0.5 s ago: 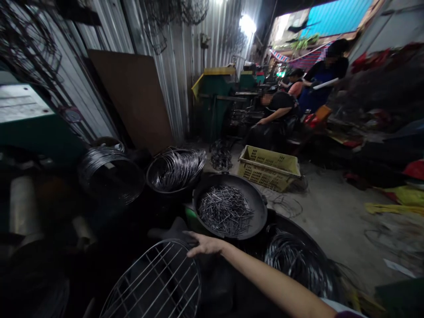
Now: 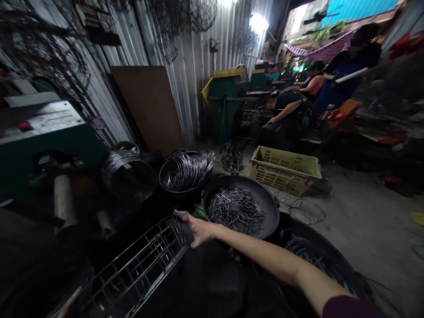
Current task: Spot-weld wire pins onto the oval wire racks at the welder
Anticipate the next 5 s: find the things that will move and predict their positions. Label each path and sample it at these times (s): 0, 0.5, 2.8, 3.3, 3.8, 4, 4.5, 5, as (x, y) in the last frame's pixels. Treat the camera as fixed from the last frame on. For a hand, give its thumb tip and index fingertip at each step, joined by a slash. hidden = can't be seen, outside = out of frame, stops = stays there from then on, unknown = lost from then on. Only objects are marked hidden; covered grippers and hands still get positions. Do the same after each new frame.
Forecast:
oval wire rack: (132, 272) (148, 295) (154, 283) (154, 284) (122, 275) (118, 269) (118, 256) (115, 254)
right hand: (189, 258)/(174, 212) (192, 270)/(174, 233) (192, 260)/(200, 260) (144, 303)/(152, 293) (140, 275)/(115, 290) (136, 273)/(105, 287) (126, 266)/(116, 272) (118, 263)/(110, 266)

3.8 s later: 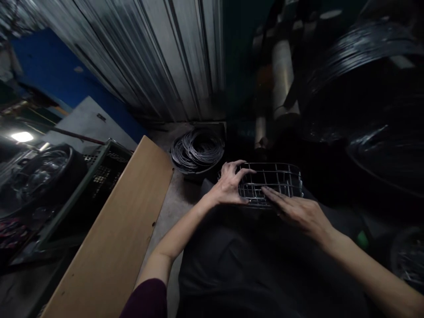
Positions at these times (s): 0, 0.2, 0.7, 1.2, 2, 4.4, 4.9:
oval wire rack: (268, 184) (271, 177) (275, 167) (274, 162) (273, 157) (264, 189) (264, 200)
left hand: (250, 202)/(255, 172) (250, 198)/(255, 169) (254, 188)/(261, 158) (253, 181)/(261, 150) (252, 167)/(258, 142) (235, 204)/(220, 167) (240, 217)/(242, 180)
right hand: (281, 201)/(261, 188) (281, 197)/(269, 184) (280, 183)/(268, 177) (277, 174)/(267, 168) (281, 162)/(286, 161) unknown

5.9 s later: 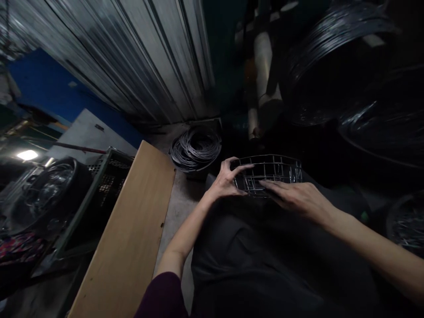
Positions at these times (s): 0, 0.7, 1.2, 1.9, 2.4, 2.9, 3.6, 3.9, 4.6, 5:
oval wire rack: (266, 176) (266, 162) (266, 178) (254, 173) (247, 171) (249, 172) (240, 172) (235, 168) (235, 169) (236, 176)
left hand: (248, 196)/(251, 165) (247, 184)/(252, 155) (243, 198)/(247, 169) (228, 197)/(216, 171) (220, 198)/(206, 174) (221, 199)/(208, 174) (219, 197)/(205, 175) (218, 192)/(205, 171) (218, 192)/(206, 169) (220, 194)/(208, 169)
right hand: (270, 190)/(258, 180) (273, 174)/(258, 171) (264, 191)/(254, 185) unknown

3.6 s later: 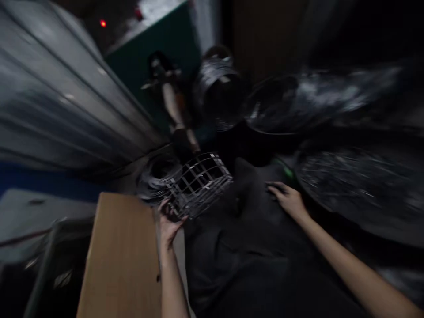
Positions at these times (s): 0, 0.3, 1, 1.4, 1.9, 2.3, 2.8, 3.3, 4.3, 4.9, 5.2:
oval wire rack: (197, 185) (194, 184) (194, 185) (197, 190) (208, 190) (218, 189) (216, 192) (209, 195) stops
short wire pin: hidden hidden hidden hidden hidden hidden (308, 175) (289, 179) (295, 182) (290, 183) (283, 187)
right hand: (269, 188)/(267, 185) (290, 183)/(283, 185) (401, 182)/(403, 181) (402, 147)/(406, 146) (372, 146)/(378, 148) unknown

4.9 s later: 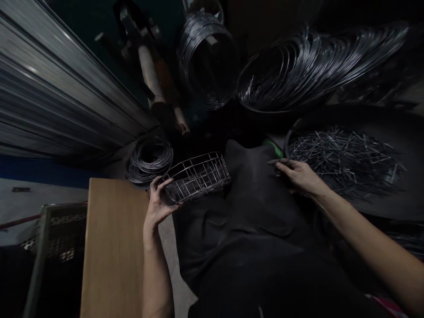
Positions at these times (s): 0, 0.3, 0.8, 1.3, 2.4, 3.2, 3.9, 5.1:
oval wire rack: (196, 178) (196, 179) (197, 179) (197, 179) (205, 174) (206, 173) stops
short wire pin: (276, 163) (269, 167) (268, 168) (266, 167) hidden hidden hidden hidden
left hand: (181, 201)/(171, 180) (181, 201)/(171, 180) (182, 202)/(171, 181) (182, 201)/(172, 180) (195, 193)/(192, 169) (192, 190)/(188, 168) (192, 191)/(188, 168) (198, 195)/(192, 166)
right hand: (272, 163)/(271, 167) (267, 165)/(269, 168) (266, 167)/(266, 169) (262, 170)/(265, 170) (326, 155)/(333, 159) (322, 156)/(339, 138) (322, 155)/(337, 138) unknown

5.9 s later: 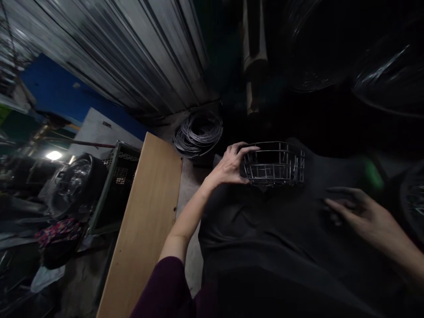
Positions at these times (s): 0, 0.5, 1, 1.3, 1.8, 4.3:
oval wire rack: (272, 164) (268, 160) (268, 161) (268, 161) (267, 161) (256, 121)
left hand: (252, 182)/(258, 147) (247, 181)/(255, 153) (250, 185)/(257, 150) (251, 184)/(258, 150) (257, 149)/(253, 142) (246, 98)/(236, 93)

